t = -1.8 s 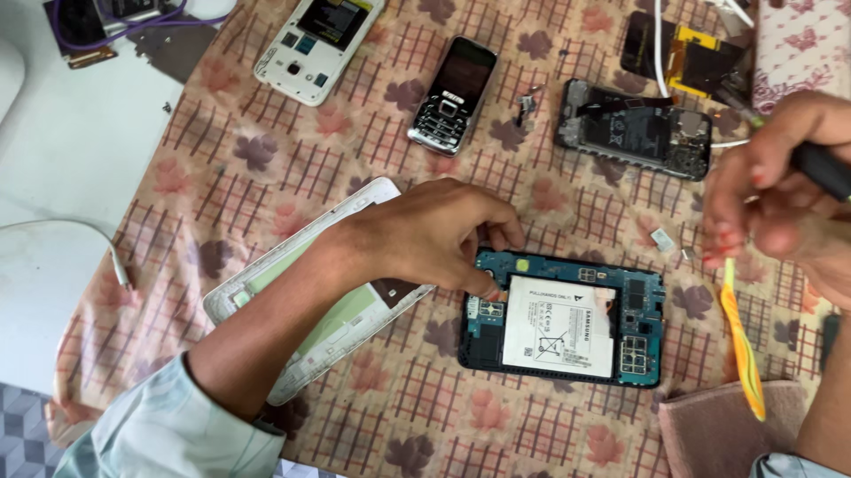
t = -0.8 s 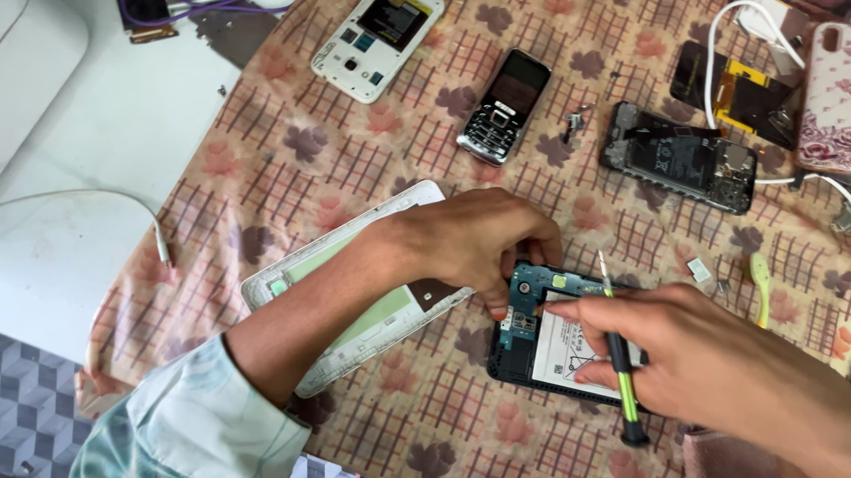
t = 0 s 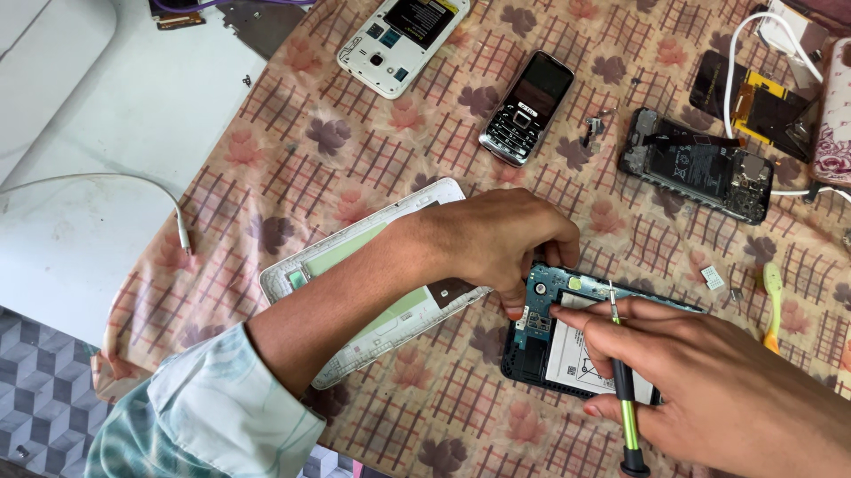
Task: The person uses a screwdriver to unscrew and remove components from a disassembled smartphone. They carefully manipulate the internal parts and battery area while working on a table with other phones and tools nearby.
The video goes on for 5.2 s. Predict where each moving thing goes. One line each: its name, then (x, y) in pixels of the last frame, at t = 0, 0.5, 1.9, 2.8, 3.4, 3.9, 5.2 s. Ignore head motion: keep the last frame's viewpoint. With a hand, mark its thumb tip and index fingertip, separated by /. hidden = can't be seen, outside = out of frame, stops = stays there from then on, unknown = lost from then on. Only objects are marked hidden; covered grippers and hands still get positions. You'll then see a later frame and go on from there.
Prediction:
black and green screwdriver: (625, 385) (620, 385) (612, 333) (609, 327) (607, 289) (609, 280) (593, 282)
left hand: (511, 313)/(565, 264) (509, 313)/(563, 266) (515, 320)/(569, 267) (533, 312)/(562, 271) (536, 318)/(557, 265) (539, 319)/(556, 265) (515, 317)/(556, 264)
right hand: (600, 410)/(566, 321) (624, 416)/(571, 323) (595, 333)/(586, 308) (574, 323)/(577, 310) (575, 316)/(608, 298) (559, 303)/(590, 286) (561, 306)/(575, 283)

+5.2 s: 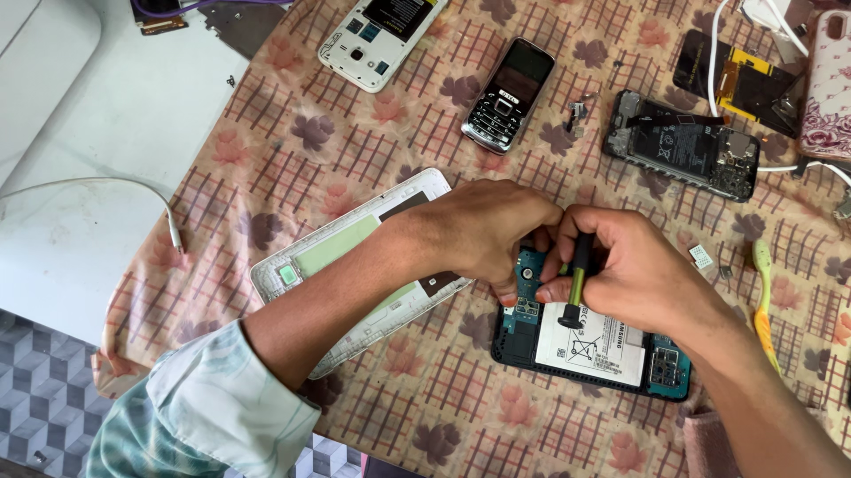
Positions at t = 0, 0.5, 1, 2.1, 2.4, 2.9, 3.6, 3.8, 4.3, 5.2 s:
black and green screwdriver: (580, 266) (581, 266) (583, 271) (587, 260) (588, 260) (583, 279) (585, 275) (610, 257) (730, 216) (738, 272)
left hand: (504, 304)/(543, 249) (502, 308)/(542, 251) (504, 308)/(544, 250) (510, 296)/(542, 251) (508, 298)/(541, 250) (508, 298)/(541, 246) (508, 290)/(548, 249) (506, 302)/(551, 244) (533, 299)/(564, 252) (565, 263)/(564, 248)
right hand: (549, 290)/(562, 268) (548, 293)/(560, 276) (553, 302)/(578, 286) (539, 293)/(571, 270) (543, 293)/(573, 269) (547, 293)/(574, 287) (552, 280)/(572, 279) (553, 270)/(592, 265) (646, 214)/(674, 213) (704, 269)/(727, 263)

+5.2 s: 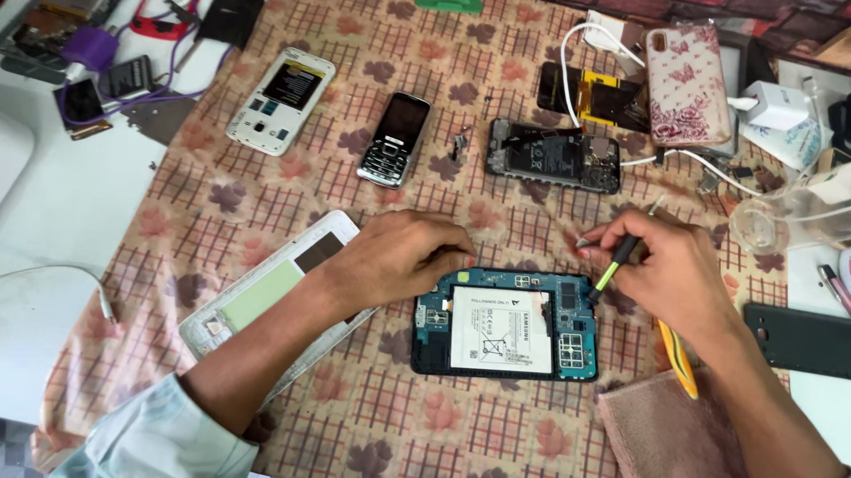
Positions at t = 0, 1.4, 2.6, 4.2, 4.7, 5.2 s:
black and green screwdriver: (622, 252) (509, 302) (516, 295) (490, 340) (490, 352) (490, 344)
larger metal shield plate: (584, 243) hidden (465, 289) (439, 318) stops
left hand: (464, 267)/(465, 255) (443, 306)/(444, 298) (451, 300)/(444, 296) unknown
right hand: (596, 255)/(613, 247) (474, 304)/(476, 271) (478, 302)/(494, 281) (459, 331)/(463, 329) (460, 343)/(460, 339) (457, 339)/(467, 329)

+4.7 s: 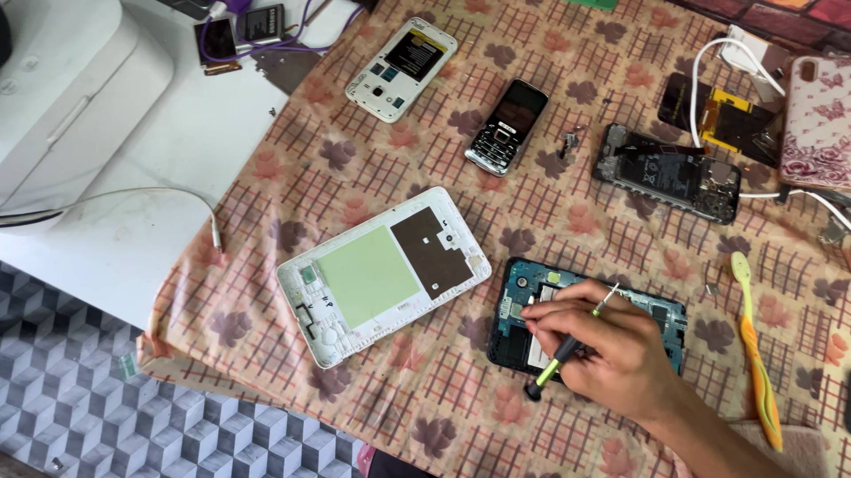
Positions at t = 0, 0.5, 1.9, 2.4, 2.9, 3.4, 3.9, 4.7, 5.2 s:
black and green screwdriver: (568, 347) (570, 338) (571, 320) (580, 316) (575, 320) (574, 320) (578, 320) (645, 300) (604, 338)
left hand: (561, 476)/(609, 466) (518, 257)/(540, 250) (505, 291)/(522, 251) (505, 293)/(520, 250) (511, 288)/(523, 251) (504, 295)/(523, 251) (505, 294)/(518, 253) (503, 299)/(516, 251) (508, 290)/(520, 253)
right hand: (536, 331)/(539, 328) (534, 327)/(549, 319) (532, 319)/(554, 310) (546, 311)/(554, 308) (539, 318)/(552, 310) (536, 316)/(547, 307) (544, 315)/(551, 308) (603, 293)/(563, 291) (553, 329)/(557, 316)

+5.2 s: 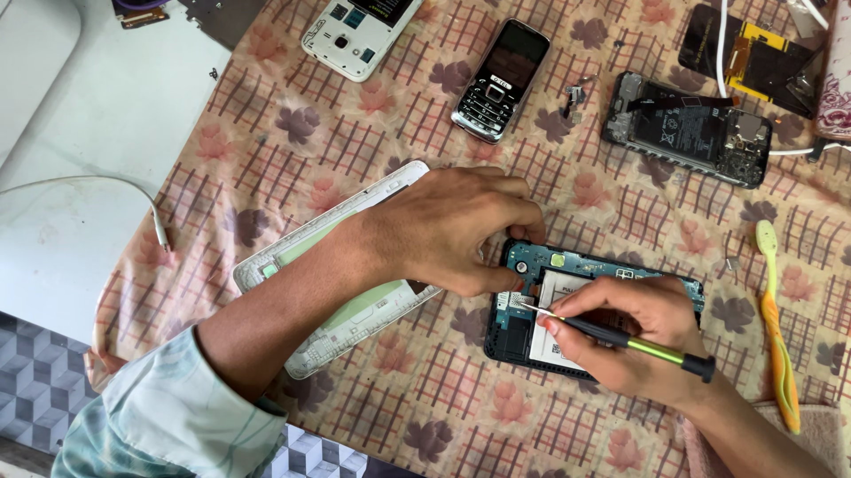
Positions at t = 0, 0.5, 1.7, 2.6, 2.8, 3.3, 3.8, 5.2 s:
black and green screwdriver: (618, 339) (608, 341) (632, 340) (616, 334) (616, 336) (619, 337) (625, 346) (635, 343)

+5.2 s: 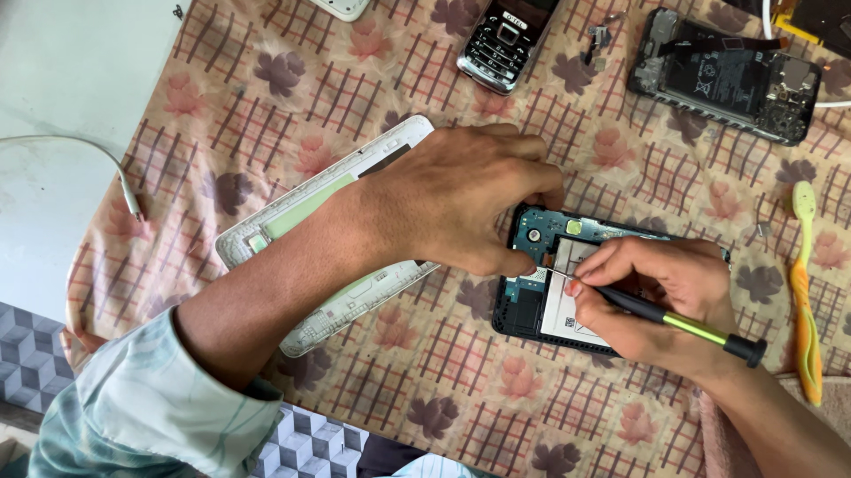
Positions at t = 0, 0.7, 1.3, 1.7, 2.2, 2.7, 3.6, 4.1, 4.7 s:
black and green screwdriver: (652, 312) (654, 317) (687, 327) outside (835, 231) (803, 247) (764, 234) (750, 231) (749, 237)
tiny metal shield cover: (763, 230) (763, 230) (763, 230) (763, 230) (774, 221) (696, 230) (659, 232) (653, 237) (645, 240)
left hand: (516, 264)/(535, 206) (515, 264)/(534, 207) (511, 268)/(531, 207) (505, 274)/(535, 204) (503, 277)/(536, 204) (500, 274)/(532, 201) (508, 276)/(538, 204) (512, 276)/(538, 205) (504, 273)/(534, 202)
right hand: (585, 295)/(593, 284) (582, 301)/(590, 296) (621, 285)/(622, 268) outside/(823, 120) (784, 232)/(775, 204) (705, 245)/(709, 232) (676, 233)/(657, 213) (667, 240)/(654, 218) (663, 245)/(657, 226)

